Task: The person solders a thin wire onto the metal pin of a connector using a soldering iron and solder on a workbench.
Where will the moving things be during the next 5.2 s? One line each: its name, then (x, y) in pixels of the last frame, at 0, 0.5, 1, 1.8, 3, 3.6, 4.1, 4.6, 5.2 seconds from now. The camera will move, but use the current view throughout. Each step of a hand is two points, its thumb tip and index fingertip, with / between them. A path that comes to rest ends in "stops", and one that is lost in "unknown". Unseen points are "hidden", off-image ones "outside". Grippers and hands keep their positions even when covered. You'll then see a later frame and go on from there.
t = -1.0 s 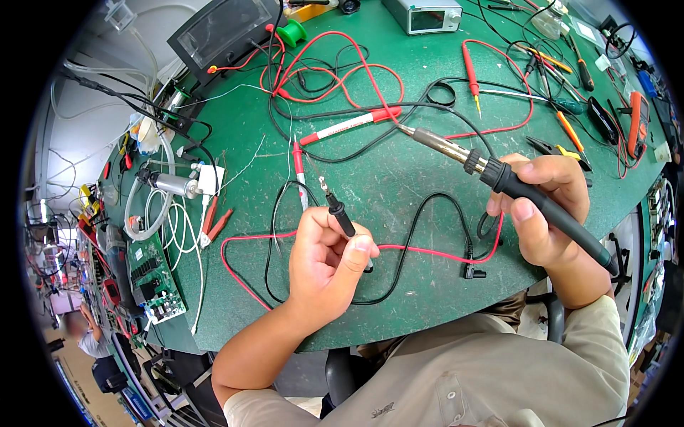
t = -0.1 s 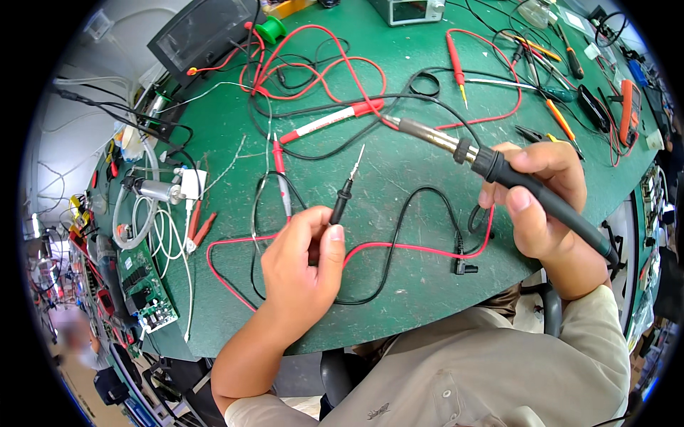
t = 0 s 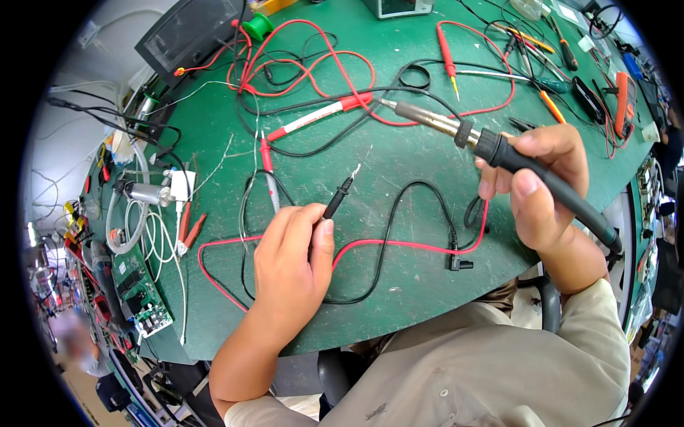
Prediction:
black soldering iron: (504, 155) (468, 186) (478, 171) (463, 175) (441, 229) (439, 234) (437, 234) (432, 245) (447, 227)
black test probe connector with metal pin: (337, 200) (344, 202) (341, 201) (339, 210) stops
left hand: (325, 224)/(321, 208) (333, 224)/(329, 213) (330, 227)/(328, 211) (328, 234)/(331, 213) (332, 247)/(335, 222) stops
right hand: (515, 180)/(523, 143) (460, 196)/(465, 177) (484, 185)/(483, 158) (457, 177)/(459, 167) (440, 237)/(441, 231) (439, 242)/(440, 237) (437, 242)/(439, 239) (437, 247)/(439, 247) (446, 238)/(452, 228)

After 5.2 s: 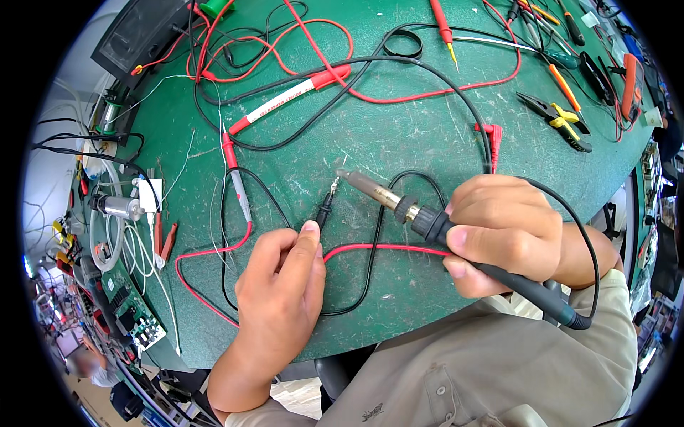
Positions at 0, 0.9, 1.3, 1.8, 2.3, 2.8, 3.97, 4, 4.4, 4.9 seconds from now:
black soldering iron: (449, 234) (449, 227) (445, 227) (443, 228) (441, 223) (444, 219) (433, 240) stops
right hand: (447, 245)/(455, 238) (448, 244)/(456, 233) (442, 241)/(450, 234) (440, 241)/(445, 232) (441, 240)/(446, 227) (439, 236)/(445, 223) (433, 247)/(438, 244) (433, 247)/(438, 244) (438, 250)/(439, 248) (435, 259)/(438, 247)

